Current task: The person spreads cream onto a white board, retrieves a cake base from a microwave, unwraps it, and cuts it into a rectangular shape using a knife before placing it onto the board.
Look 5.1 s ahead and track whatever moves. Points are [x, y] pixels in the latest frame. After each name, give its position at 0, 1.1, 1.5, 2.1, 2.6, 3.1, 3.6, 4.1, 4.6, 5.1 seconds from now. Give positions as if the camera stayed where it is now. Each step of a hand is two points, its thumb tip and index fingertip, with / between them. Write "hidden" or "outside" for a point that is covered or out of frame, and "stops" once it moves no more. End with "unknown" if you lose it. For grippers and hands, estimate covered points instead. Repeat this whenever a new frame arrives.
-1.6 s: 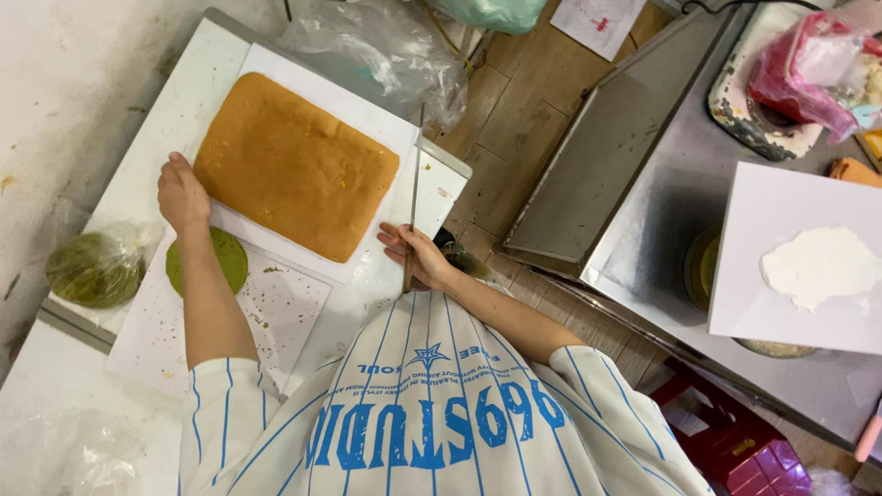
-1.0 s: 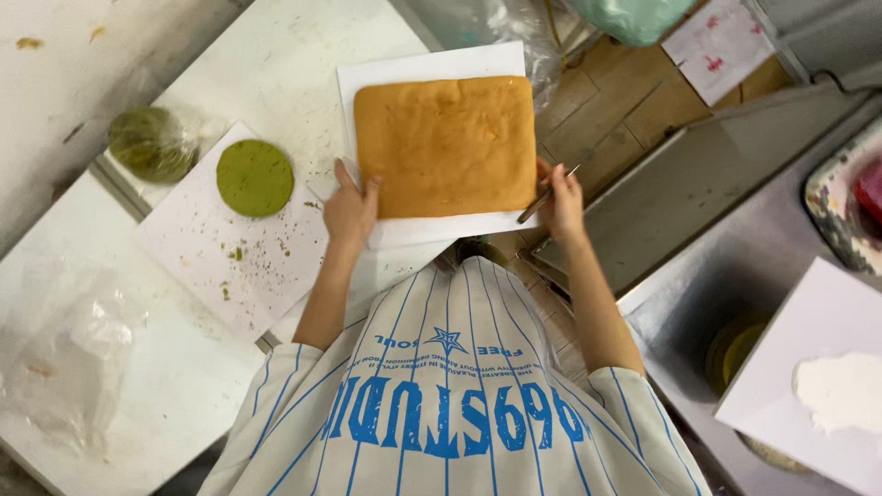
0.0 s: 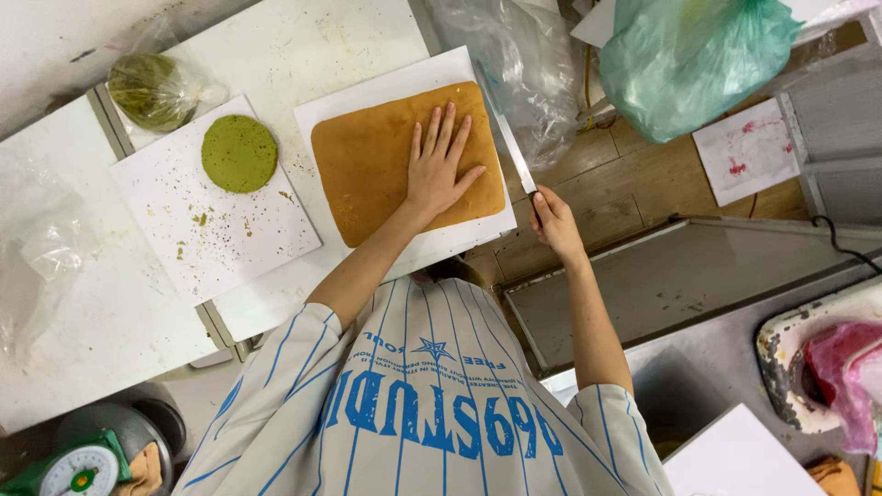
long serrated knife with wooden handle: [514, 149] [495, 149] [509, 177] [509, 193] [501, 196] [511, 201] [522, 218] [487, 211] [477, 218] [457, 221]
left hand: [482, 169]/[465, 118] [481, 162]/[462, 111] [481, 160]/[461, 110] [477, 162]/[458, 112] [476, 155]/[449, 104] [450, 180]/[430, 127] [438, 138]/[404, 97] [438, 139]/[396, 100] [431, 128]/[385, 96] [426, 129]/[378, 97]
right hand: [538, 197]/[527, 188] [517, 175]/[521, 197] [533, 207]/[539, 227] [527, 219]/[533, 244] [514, 213]/[520, 235] [523, 222]/[533, 241] [544, 254]/[551, 271] [489, 221]/[492, 239] [488, 248]/[489, 263] [463, 235]/[461, 248]

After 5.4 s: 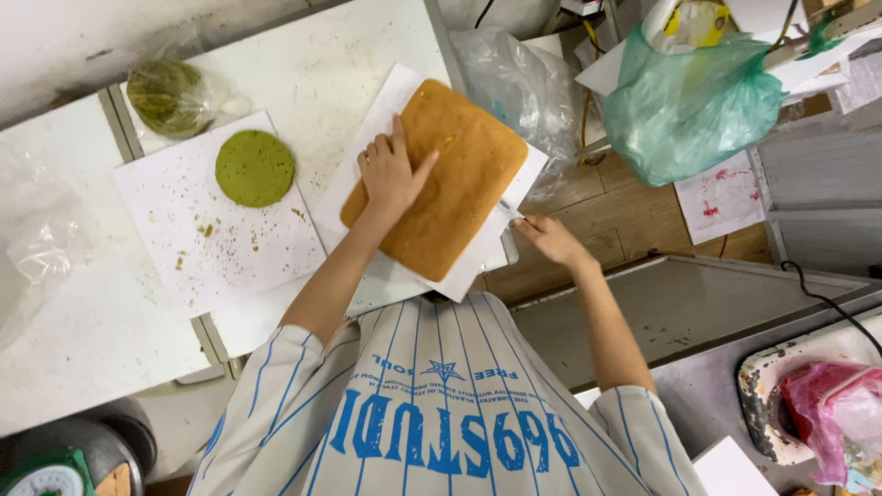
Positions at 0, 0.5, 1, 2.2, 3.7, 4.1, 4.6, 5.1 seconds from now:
white rectangular cake board: [430, 182] [434, 180] [441, 176] [434, 181] [431, 201] [430, 193] stops
long serrated knife with wooden handle: [507, 208] [523, 206] [510, 213] [496, 264] [518, 255] [511, 278] [466, 279] [487, 272]
left hand: [436, 157]/[397, 116] [448, 174]/[427, 125] [469, 205]/[472, 146] [468, 192]/[463, 141] [457, 202]/[452, 150] [441, 175]/[441, 126] [426, 158]/[416, 106] [402, 150]/[370, 113]
right hand: [513, 221]/[514, 223] [551, 228]/[558, 237] [527, 232]/[533, 244] [524, 300]/[529, 316] [530, 265]/[536, 274] [534, 316]/[537, 331] [472, 297]/[472, 303] [494, 296]/[495, 314]

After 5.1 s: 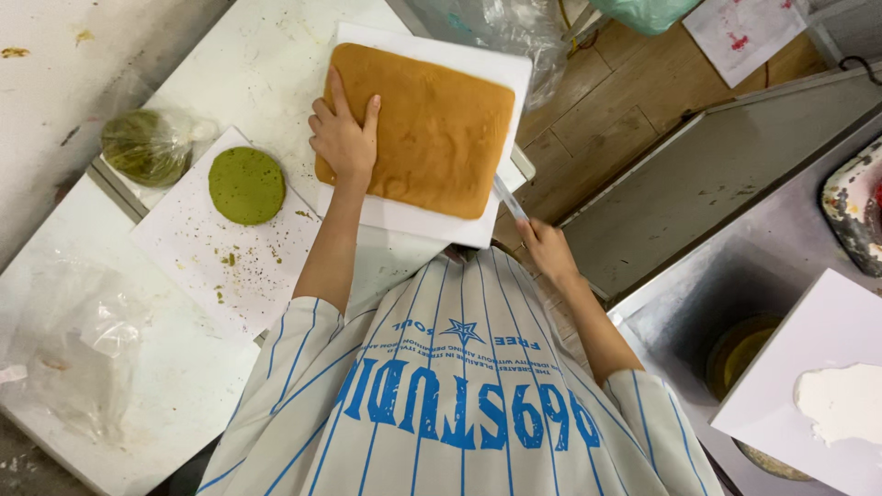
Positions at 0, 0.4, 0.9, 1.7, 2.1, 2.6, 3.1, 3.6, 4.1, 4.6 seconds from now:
rectangular sponge cake: [415, 131] [404, 114] [406, 112] [410, 123] [412, 128] [398, 115] [402, 115] [400, 125] [396, 112] [400, 115]
white rectangular cake board: [420, 135] [409, 117] [411, 113] [413, 125] [413, 125] [404, 117] [407, 117] [405, 126] [403, 111] [407, 115]
long serrated knife with wooden handle: [507, 200] [513, 140] [530, 157] [509, 178] [512, 198] [468, 170] [483, 189] [492, 178] [467, 158] [448, 170]
left hand: [377, 100]/[331, 70] [373, 125]/[314, 86] [410, 121]/[386, 67] [407, 118]/[373, 64] [409, 118]/[374, 64] [397, 112]/[350, 66] [399, 107]/[353, 60] [414, 122]/[392, 65] [410, 110]/[378, 56] [413, 114]/[392, 60]
right hand: [522, 222]/[529, 241] [524, 152]/[534, 174] [562, 188]/[569, 210] [505, 179]/[516, 198] [528, 219]/[537, 239] [469, 177]/[479, 202] [505, 223]/[512, 248] [511, 198]/[517, 219] [475, 174]/[487, 195] [451, 174]/[461, 193]

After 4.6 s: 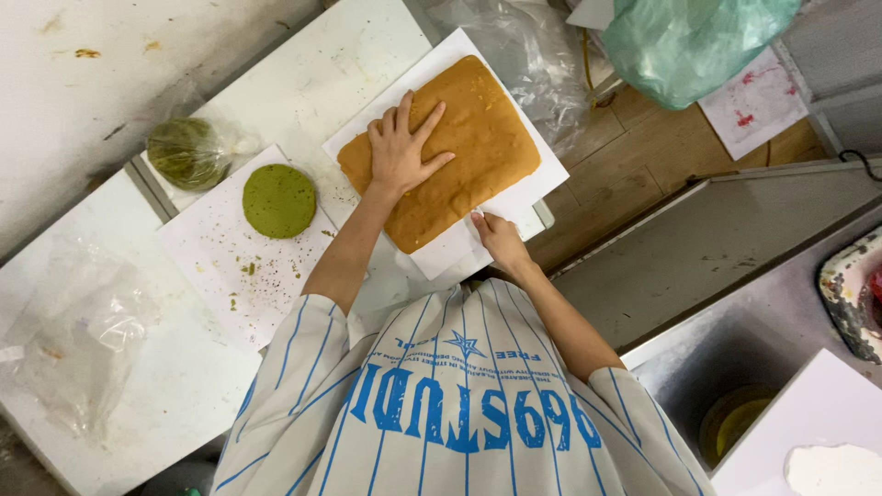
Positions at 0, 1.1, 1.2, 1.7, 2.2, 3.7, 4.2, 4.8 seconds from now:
white rectangular cake board: [445, 154] [448, 157] [445, 163] [460, 162] [454, 161] [436, 150] [426, 143] [431, 158]
long serrated knife with wooden handle: [475, 211] [503, 200] [503, 197] [527, 234] [501, 237] [493, 258] [530, 193] [537, 232]
left hand: [451, 154]/[440, 101] [439, 157]/[406, 112] [443, 166]/[419, 117] [444, 162]/[423, 112] [442, 158]/[416, 110] [425, 121]/[402, 64] [387, 173]/[341, 147] [399, 169]/[367, 128]
right hand: [479, 216]/[484, 234] [507, 207]/[513, 213] [510, 202]/[515, 206] [560, 266]/[564, 272] [512, 249]/[518, 267] [518, 295]/[522, 314] [549, 213]/[551, 218] [553, 258]/[551, 267]

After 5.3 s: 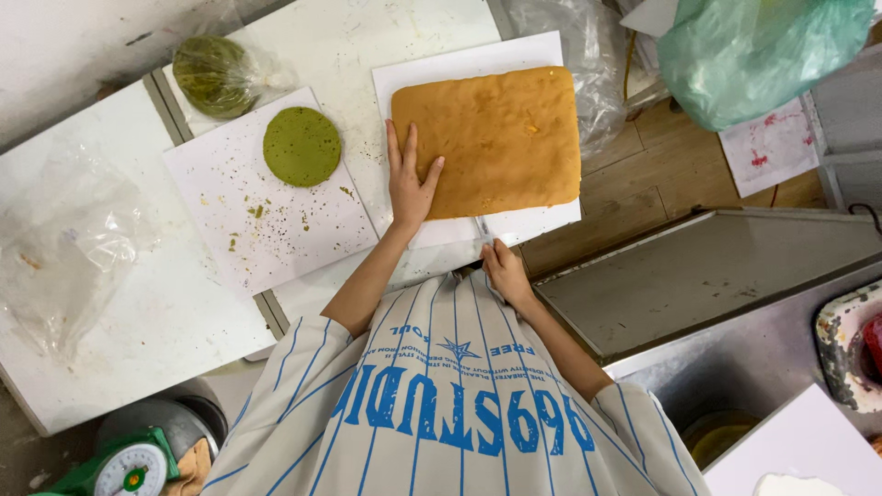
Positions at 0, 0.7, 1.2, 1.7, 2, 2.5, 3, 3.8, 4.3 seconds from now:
rectangular sponge cake: [487, 142] [485, 144] [486, 142] [479, 143] [486, 84] [470, 145] [471, 146] [467, 152] [402, 144]
white rectangular cake board: [477, 139] [466, 146] [466, 146] [466, 146] [466, 146] [466, 146] [466, 146] [460, 153] [395, 147]
long serrated knife with wooden handle: [482, 227] [458, 225] [455, 220] [585, 78] [615, 67] [565, 96] [567, 100] [575, 100] [557, 96]
left hand: [441, 159]/[412, 123] [426, 135]/[403, 125] [382, 135]/[412, 145] [428, 132]/[422, 119] [426, 85]/[414, 46] [402, 174]/[418, 170] [411, 191]/[385, 156] [399, 206]/[377, 196] [243, 221]/[205, 211]
right hand: [485, 242]/[486, 253] [460, 232]/[461, 242] [515, 270]/[506, 284] [561, 136]/[576, 138] [577, 107]/[594, 104] [570, 159]/[577, 137] [567, 164]/[568, 155] [584, 154]/[567, 163] [560, 156]/[554, 159]

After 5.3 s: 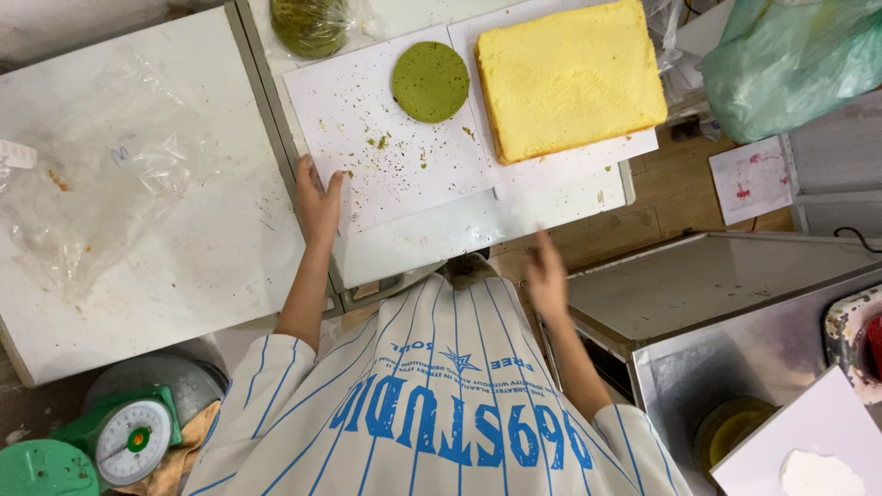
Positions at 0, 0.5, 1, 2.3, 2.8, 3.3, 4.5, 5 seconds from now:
long serrated knife with wooden handle: [507, 207] [401, 168] stops
clear plastic wrapper: [108, 179] [108, 179] [108, 179] [347, 242] [301, 239] [319, 242] [500, 285] [599, 327]
white board with green crumbs: [390, 131] [408, 147] stops
left hand: [339, 175]/[309, 156] [384, 220]/[412, 190] [484, 202]/[437, 172] [220, 311]/[258, 277] [314, 298]/[261, 262] [250, 326]/[266, 307] [550, 336]/[580, 326] [746, 392]/[790, 407]
right hand: [531, 256]/[543, 227] [430, 259]/[417, 218] [572, 134]/[504, 111] [358, 251]/[358, 238] [332, 253]/[339, 247] [277, 338]/[230, 301] [569, 357]/[579, 320] [720, 385]/[731, 370]

